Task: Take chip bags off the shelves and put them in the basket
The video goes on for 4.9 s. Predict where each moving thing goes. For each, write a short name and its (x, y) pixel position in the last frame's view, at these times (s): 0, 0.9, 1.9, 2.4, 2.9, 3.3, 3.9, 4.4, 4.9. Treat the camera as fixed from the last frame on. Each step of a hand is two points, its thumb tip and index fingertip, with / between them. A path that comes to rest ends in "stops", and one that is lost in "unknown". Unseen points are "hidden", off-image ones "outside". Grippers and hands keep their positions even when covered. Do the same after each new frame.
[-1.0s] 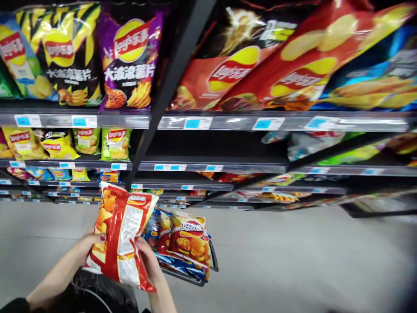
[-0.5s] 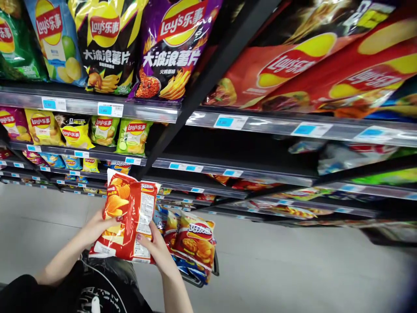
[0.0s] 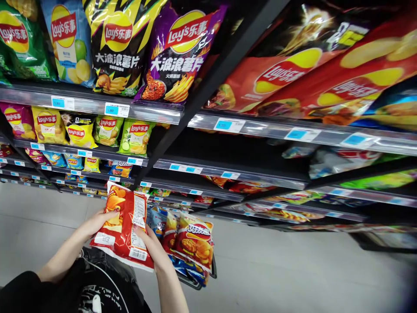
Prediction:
red and cream Orion chip bag: (124, 226) (127, 226) (121, 235) (125, 243) (128, 243) stops
left hand: (120, 213)/(124, 212) (109, 254)/(113, 216) (100, 273)/(104, 221) (105, 279)/(109, 225) (104, 286)/(111, 224) (107, 289)/(114, 222) (108, 291)/(114, 221) (106, 292)/(112, 220) (104, 295)/(112, 222)
right hand: (134, 225)/(132, 218) (133, 241)/(137, 225) (133, 245)/(133, 230) (139, 247)/(136, 236) (141, 249)/(139, 236) (144, 251)/(144, 235) (147, 252)/(146, 234) (144, 251)/(144, 235) (143, 253)/(143, 233)

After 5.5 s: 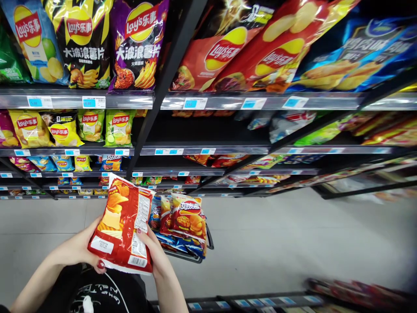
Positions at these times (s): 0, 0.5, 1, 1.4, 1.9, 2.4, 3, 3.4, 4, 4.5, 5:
red and cream Orion chip bag: (123, 224) (120, 224) (120, 222) (120, 220) (120, 220) (120, 217) (117, 214) (115, 213) (116, 215) (105, 196) (94, 208)
left hand: (104, 272)/(106, 210) (101, 272)/(105, 210) (100, 268)/(103, 208) (101, 264)/(105, 207) (102, 264)/(105, 206) (102, 261)/(103, 203) (99, 257)/(100, 201) (98, 256)/(99, 201) (99, 259)/(100, 203) (105, 229)/(104, 203) (85, 223)/(85, 217)
right hand: (136, 229)/(135, 217) (134, 228)/(134, 217) (132, 226)/(133, 213) (132, 223)/(133, 211) (133, 223)/(133, 211) (132, 220)/(133, 210) (129, 216)/(129, 207) (127, 216)/(127, 208) (128, 218)/(129, 208) (104, 221)/(116, 197) (117, 218)/(120, 202)

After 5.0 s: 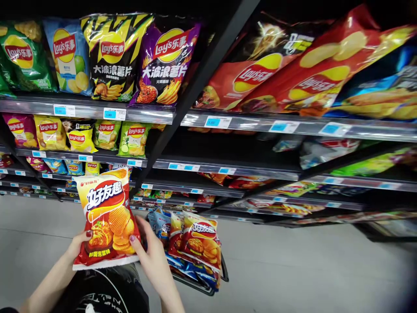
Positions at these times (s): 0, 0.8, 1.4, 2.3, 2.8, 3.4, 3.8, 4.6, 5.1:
red and cream Orion chip bag: (107, 219) (115, 229) (114, 232) (129, 246) (106, 223) (110, 232) (111, 227) stops
left hand: (97, 234)/(97, 227) (109, 231)/(107, 218) (106, 231)/(106, 223) (114, 252)/(114, 224) (108, 247)/(106, 220) (98, 223)/(107, 224) (97, 215)/(109, 219) (98, 219)/(111, 221) (100, 221)/(110, 224)
right hand: (131, 234)/(134, 217) (136, 246)/(134, 236) (131, 254)/(132, 238) (138, 258)/(144, 235) (112, 269)/(112, 238) (138, 244)/(134, 230) (138, 239)/(135, 228) (136, 240)/(134, 231) (138, 241)/(135, 233)

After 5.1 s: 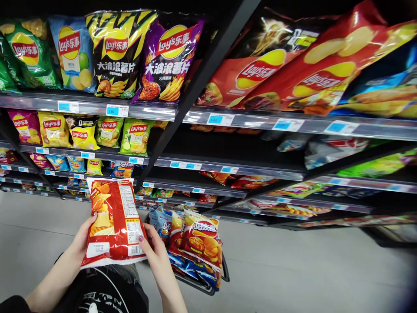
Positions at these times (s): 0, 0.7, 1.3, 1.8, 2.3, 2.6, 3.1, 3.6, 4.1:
red and cream Orion chip bag: (113, 222) (116, 222) (119, 228) (117, 229) (115, 226) (114, 223) (114, 222) (119, 214) (120, 214)
left hand: (101, 213)/(112, 218) (103, 215)/(114, 217) (99, 236)/(108, 230) (99, 235)/(110, 231) (97, 232)/(107, 231) (97, 230)/(107, 227) (99, 224)/(107, 223) (113, 223)/(110, 210) (116, 221)/(112, 211)
right hand: (138, 233)/(136, 226) (141, 234)/(138, 227) (150, 259)/(137, 233) (143, 256)/(135, 234) (141, 249)/(134, 231) (139, 246)/(134, 229) (138, 241)/(133, 227) (139, 235)/(135, 226) (143, 236)/(137, 226)

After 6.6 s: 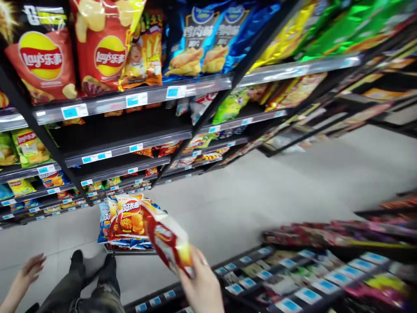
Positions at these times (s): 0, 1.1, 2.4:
red and cream Orion chip bag: (168, 240) (36, 212) (95, 172)
left hand: (43, 251)/(47, 250) (20, 205)/(41, 199) unknown
right hand: (178, 261)/(178, 242) (49, 223)/(56, 217) (98, 178)/(98, 167)

